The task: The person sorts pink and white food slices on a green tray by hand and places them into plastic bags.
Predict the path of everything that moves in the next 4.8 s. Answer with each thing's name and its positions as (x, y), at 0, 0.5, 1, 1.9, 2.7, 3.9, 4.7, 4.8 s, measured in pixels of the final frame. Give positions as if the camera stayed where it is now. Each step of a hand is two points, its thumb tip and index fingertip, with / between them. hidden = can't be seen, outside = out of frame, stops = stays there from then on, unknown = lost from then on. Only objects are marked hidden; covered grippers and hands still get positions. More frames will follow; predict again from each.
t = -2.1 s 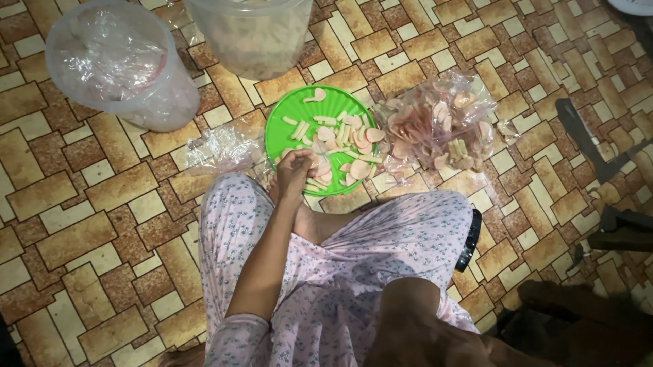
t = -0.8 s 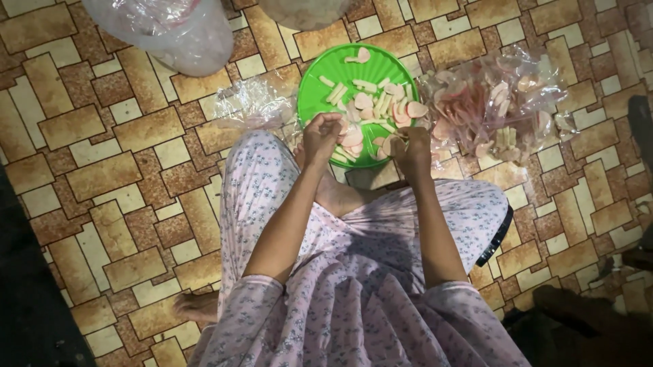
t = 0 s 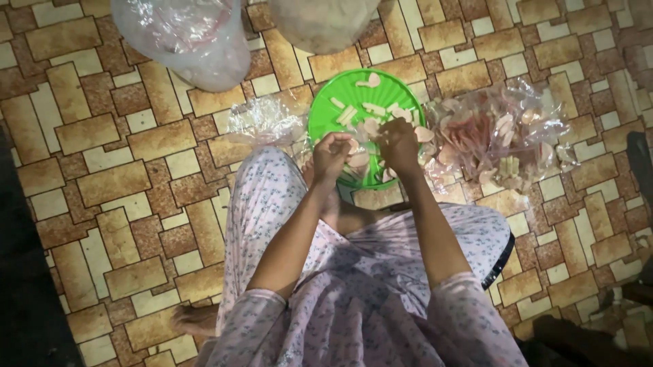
round pink food slice: (423, 135) (423, 135) (423, 135) (423, 135) (423, 135) (423, 135) (415, 143) (416, 149)
right hand: (380, 137)/(381, 132) (584, 184)/outside outside (456, 200)/(463, 204) (403, 186)/(417, 176) (381, 182)/(385, 179) (416, 148)/(425, 135) (414, 143)/(426, 144)

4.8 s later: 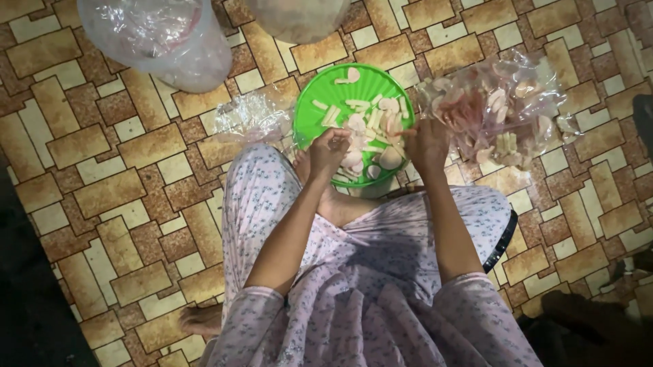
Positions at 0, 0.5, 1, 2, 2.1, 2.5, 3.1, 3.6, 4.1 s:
small clear plastic bag of slices: (353, 154) (373, 158) (376, 167) (379, 165) (379, 162) (374, 163) (369, 171) stops
round pink food slice: (407, 136) (398, 161) (391, 167) (383, 163) (382, 161) (377, 160) (374, 170) (367, 178) (370, 174)
left hand: (345, 140)/(346, 132) (364, 156)/(367, 141) (370, 167)/(374, 152) (375, 164)/(378, 137) (369, 161)/(365, 125) (374, 167)/(374, 145) (364, 160)/(366, 148) (368, 162)/(370, 156) (372, 158)/(372, 155)
right hand: (404, 129)/(416, 129) (407, 158)/(411, 155) (399, 163)/(402, 161) (381, 167)/(389, 152) (383, 167)/(391, 153) (373, 173)/(385, 150) (380, 169)/(384, 158) (372, 175)/(376, 167) (374, 170)/(377, 162)

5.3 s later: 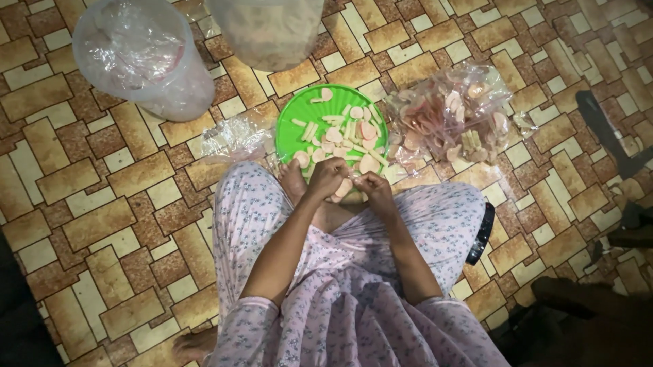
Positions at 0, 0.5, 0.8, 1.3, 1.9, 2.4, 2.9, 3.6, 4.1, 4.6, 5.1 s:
small clear plastic bag of slices: (344, 188) (393, 178) (507, 174) (469, 168) hidden hidden hidden hidden hidden hidden hidden
small clear plastic bag: hidden hidden hidden hidden hidden hidden hidden (252, 126) (352, 172) stops
left hand: (347, 168)/(348, 173) (337, 162)/(340, 163) (337, 165)/(340, 165) (329, 161)/(333, 160) (281, 142)/(284, 138) (251, 131)/(236, 118) (244, 138)/(236, 126) (243, 126)/(236, 117) (341, 169)/(339, 164) (343, 164)/(343, 163) (340, 165)/(337, 155)
right hand: (355, 177)/(356, 179) (394, 185)/(398, 184) (502, 184)/(506, 184) (451, 169)/(470, 160) (355, 198)/(361, 199) (354, 196)/(357, 199) (355, 195)/(357, 195) (356, 194)/(359, 191) (369, 178)/(365, 174) (365, 175)/(366, 173) (370, 172)/(369, 167)

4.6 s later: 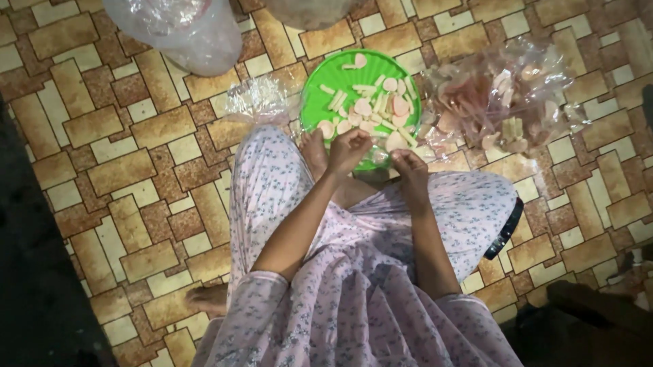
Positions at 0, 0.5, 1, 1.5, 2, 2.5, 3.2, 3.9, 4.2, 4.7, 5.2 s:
small clear plastic bag: (377, 152) (379, 147) (374, 149) (381, 164) (379, 167) (382, 162) (382, 164) (381, 167) (384, 163) (375, 161) (378, 142)
left hand: (371, 139)/(371, 138) (367, 141)/(365, 129) (363, 137)/(358, 113) (381, 167)/(380, 159) (380, 164)/(376, 168) (378, 161)/(376, 162) (381, 156)/(380, 159) (381, 167)/(382, 162) (375, 160)/(383, 154) (381, 168)/(385, 147) (371, 146)/(369, 135)
right hand: (393, 154)/(394, 152) (398, 151)/(398, 145) (389, 153)/(389, 148) (383, 160)/(385, 157) (380, 161)/(383, 162) (386, 158)/(388, 155) (381, 160)/(384, 157) (385, 164)/(380, 162) (388, 170)/(389, 162) (381, 168)/(386, 153) (401, 149)/(403, 142)

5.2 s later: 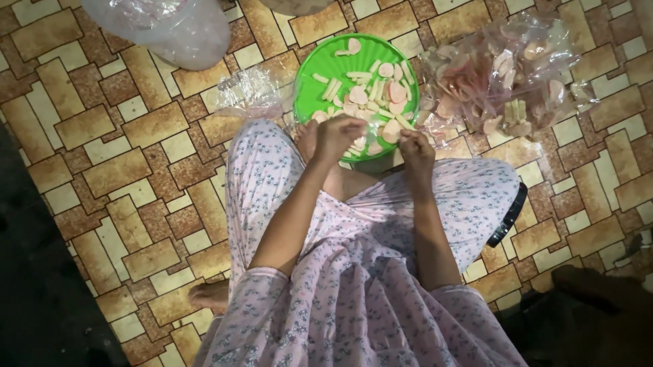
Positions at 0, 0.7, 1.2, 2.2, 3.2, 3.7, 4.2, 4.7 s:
small clear plastic bag: (375, 133) (350, 125) (351, 128) (372, 141) (373, 140) (372, 141) (361, 127) (362, 133)
round pink food slice: hidden hidden hidden (393, 134) (377, 135) (369, 139) hidden hidden
left hand: (368, 137)/(365, 125) (351, 112)/(345, 100) (352, 114)/(348, 103) (365, 136)/(370, 127) (374, 142)/(377, 129) (374, 146)/(380, 131) (357, 122)/(356, 110) (360, 132)/(362, 118)
right hand: (400, 138)/(401, 131) (363, 123)/(365, 109) (364, 130)/(367, 118) (392, 137)/(397, 131) (377, 142)/(387, 128) (381, 144)/(393, 126) (394, 137)/(404, 125) (375, 148)/(382, 143)

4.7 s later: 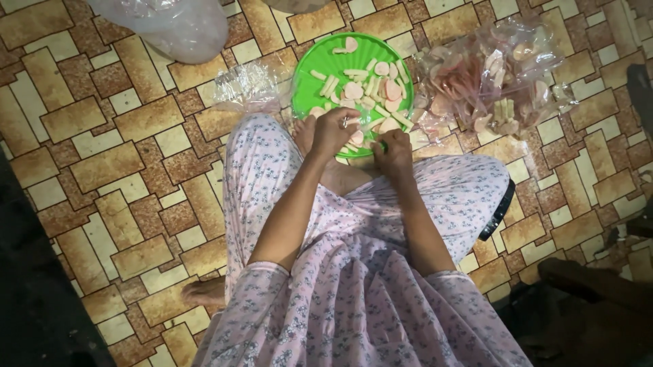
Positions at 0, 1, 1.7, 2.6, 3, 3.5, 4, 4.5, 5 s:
round pink food slice: hidden hidden hidden hidden hidden (392, 104) (387, 121) (390, 124) (385, 128)
left hand: (358, 127)/(361, 113) (369, 139)/(375, 125) (370, 139)/(375, 122) (373, 138)/(381, 124) (363, 125)/(365, 111) (358, 118)/(361, 107) (365, 121)/(367, 105) (366, 130)/(371, 111) (370, 135)/(376, 117)
right hand: (372, 143)/(378, 139) (382, 133)/(386, 129) (378, 134)/(383, 126) (383, 133)/(384, 131) (395, 118)/(399, 111) (388, 108)/(399, 102) (391, 123)/(398, 119) (394, 127)/(399, 125) (388, 130)/(393, 127)

